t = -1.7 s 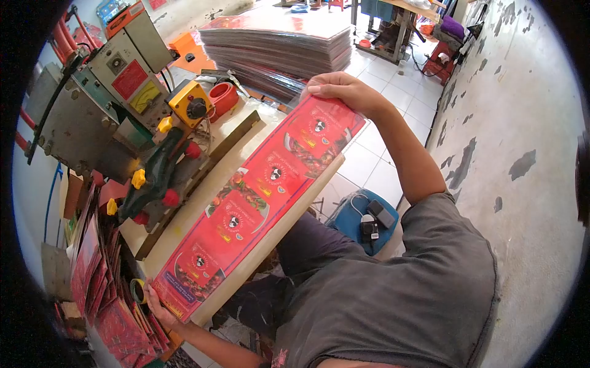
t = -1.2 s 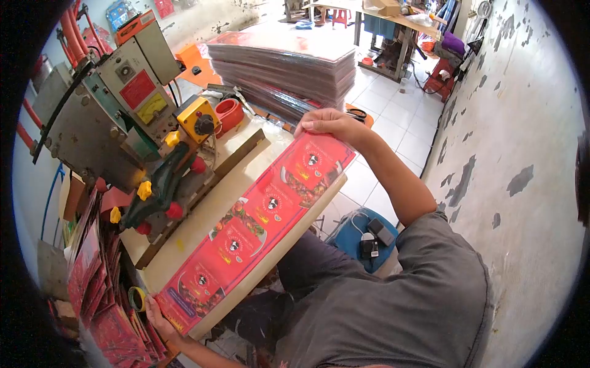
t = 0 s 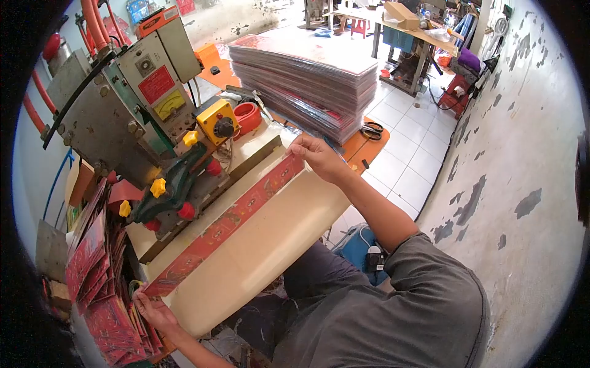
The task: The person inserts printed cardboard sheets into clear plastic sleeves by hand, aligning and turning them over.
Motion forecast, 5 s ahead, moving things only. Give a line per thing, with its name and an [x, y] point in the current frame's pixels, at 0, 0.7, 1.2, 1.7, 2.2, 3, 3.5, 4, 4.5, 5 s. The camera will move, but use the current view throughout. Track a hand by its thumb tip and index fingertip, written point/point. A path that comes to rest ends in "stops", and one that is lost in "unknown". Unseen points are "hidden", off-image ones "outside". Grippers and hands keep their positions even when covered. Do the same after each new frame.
long red printed card in clear plastic sleeve: [229, 221] [224, 222] [228, 233] [230, 231] [232, 231] [227, 229] [224, 226] [220, 220] [219, 219] [211, 228]
left hand: [138, 295]/[142, 288] [153, 290]/[157, 288] [155, 294]/[147, 289] [162, 302]/[150, 290] [166, 307]/[156, 301] [161, 306]/[154, 301] [160, 298]/[154, 290] [159, 291]/[154, 282] stops
right hand: [294, 146]/[288, 153] [294, 163]/[295, 166] [291, 173]/[302, 172] [295, 177]/[293, 164] [297, 180]/[295, 166] [299, 179]/[294, 172] [289, 171]/[286, 163] [284, 166]/[283, 161] stops

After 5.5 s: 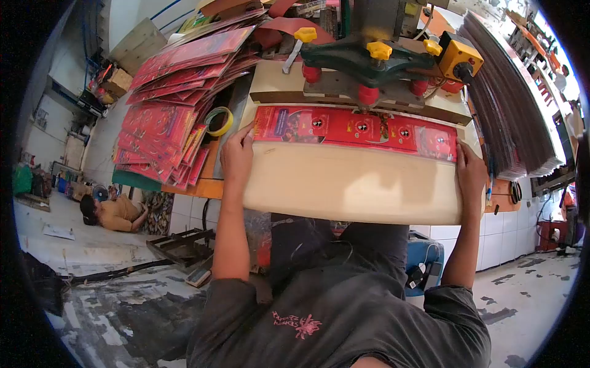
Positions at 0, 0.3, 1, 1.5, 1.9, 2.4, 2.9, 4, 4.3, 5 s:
long red printed card in clear plastic sleeve: [365, 128] [364, 128] [368, 129] [379, 132] [378, 130] [365, 128] [366, 128] [379, 129] [380, 129] [367, 129]

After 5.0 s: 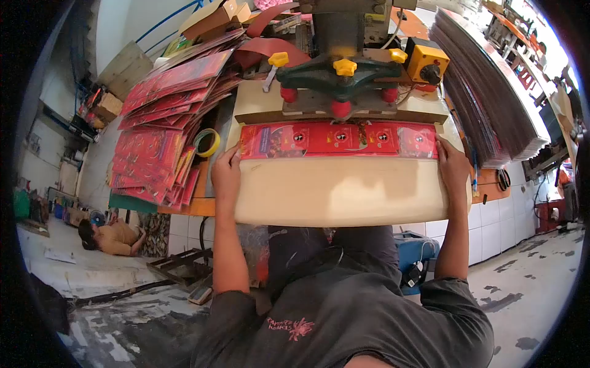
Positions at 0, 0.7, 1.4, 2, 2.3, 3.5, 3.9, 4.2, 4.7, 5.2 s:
long red printed card in clear plastic sleeve: [345, 138] [355, 138] [355, 137] [356, 139] [357, 136] [352, 137] [352, 138] [352, 141] [348, 161] [351, 159]
left hand: [237, 153]/[237, 146] [238, 153]/[238, 146] [237, 154]/[237, 145] [238, 153]/[236, 145] [237, 148]/[236, 141] [244, 136]/[242, 129] [244, 134]/[241, 128] [242, 135]/[237, 127] [226, 170]/[230, 170] [222, 169]/[227, 161]
right hand: [438, 143]/[438, 137] [439, 145]/[439, 139] [439, 144]/[439, 139] [440, 144]/[439, 139] [441, 144]/[440, 138] [436, 135]/[435, 129] [440, 134]/[440, 124] [444, 137]/[446, 124] [461, 148]/[466, 138] [262, 143]/[247, 121]

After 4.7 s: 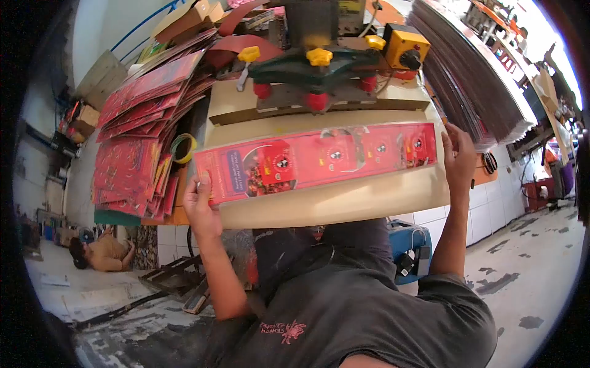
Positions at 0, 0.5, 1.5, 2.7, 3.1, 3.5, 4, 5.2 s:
long red printed card in clear plastic sleeve: [328, 156] [331, 154] [337, 151] [303, 166] [276, 171] [267, 172] [279, 174] [259, 191]
thin clear plastic trim strip: hidden hidden hidden [409, 136] [460, 126] hidden hidden hidden
left hand: [203, 175]/[208, 175] [197, 176]/[202, 167] [206, 170]/[208, 159] [152, 197]/[145, 183] [126, 214]/[123, 201] [124, 214]/[121, 202] [127, 216]/[123, 199] [136, 223]/[138, 213]
right hand: [446, 134]/[450, 124] [235, 146]/[216, 123] [196, 132]/[199, 121] [424, 139]/[423, 134] [500, 131]/[498, 123] [392, 141]/[388, 115] [371, 132]/[372, 129] [395, 178]/[397, 175]

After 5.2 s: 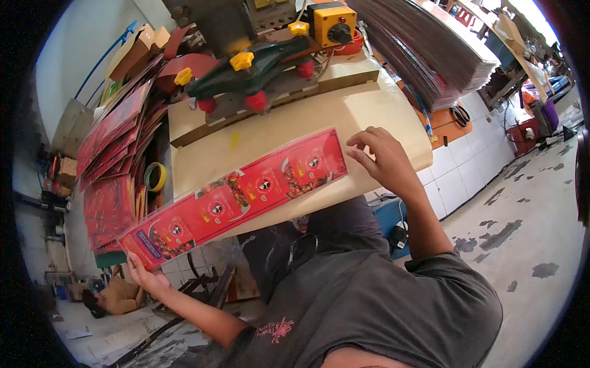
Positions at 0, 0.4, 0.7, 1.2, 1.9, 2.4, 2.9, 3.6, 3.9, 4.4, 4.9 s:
long red printed card in clear plastic sleeve: [232, 200] [257, 174] [281, 159] [288, 152] [308, 158] [292, 158] [289, 156] [291, 153] [287, 151] [292, 154] [311, 152]
left hand: [129, 257]/[129, 248] [153, 242]/[154, 231] [179, 241]/[178, 227] [188, 243]/[187, 226] [185, 240]/[194, 240] [182, 255]/[177, 245] [178, 243]/[182, 247] [185, 244]/[188, 243] [185, 249]/[179, 235] [182, 249]/[182, 232] [192, 238]/[202, 229]
right hand: [350, 155]/[353, 151] [382, 127]/[376, 129] [394, 119]/[384, 123] [406, 116]/[396, 124] [407, 119]/[401, 130] [403, 125]/[391, 128] [402, 125]/[394, 138] [400, 131]/[389, 136] [405, 130]/[389, 133] [404, 130]/[389, 141] [411, 127]/[398, 136]

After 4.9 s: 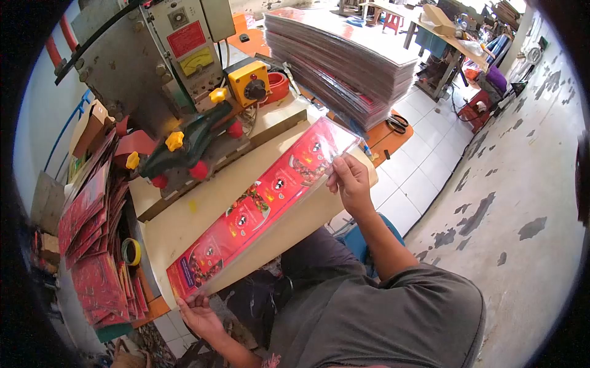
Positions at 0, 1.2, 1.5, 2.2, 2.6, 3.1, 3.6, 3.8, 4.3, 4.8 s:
long red printed card in clear plastic sleeve: [254, 207] [244, 218] [242, 218] [266, 207] [270, 216] [230, 235] [162, 261] [175, 250] [222, 220] [241, 220]
left hand: [176, 302]/[182, 293] [203, 283]/[221, 279] [203, 282]/[221, 277] [245, 276]/[269, 272] [247, 299]/[246, 289] [221, 265]/[221, 261] [136, 289]/[130, 276] [156, 276]/[151, 267] [135, 274]/[137, 266] [144, 262]/[148, 253]
right hand: [338, 158]/[330, 170] [307, 182]/[301, 197] [304, 187]/[299, 203] [313, 183]/[308, 172] [305, 190]/[300, 185] [275, 216]/[263, 212] [304, 203]/[275, 213] [304, 201]/[279, 205] [335, 153]/[322, 154] [337, 128]/[329, 133]

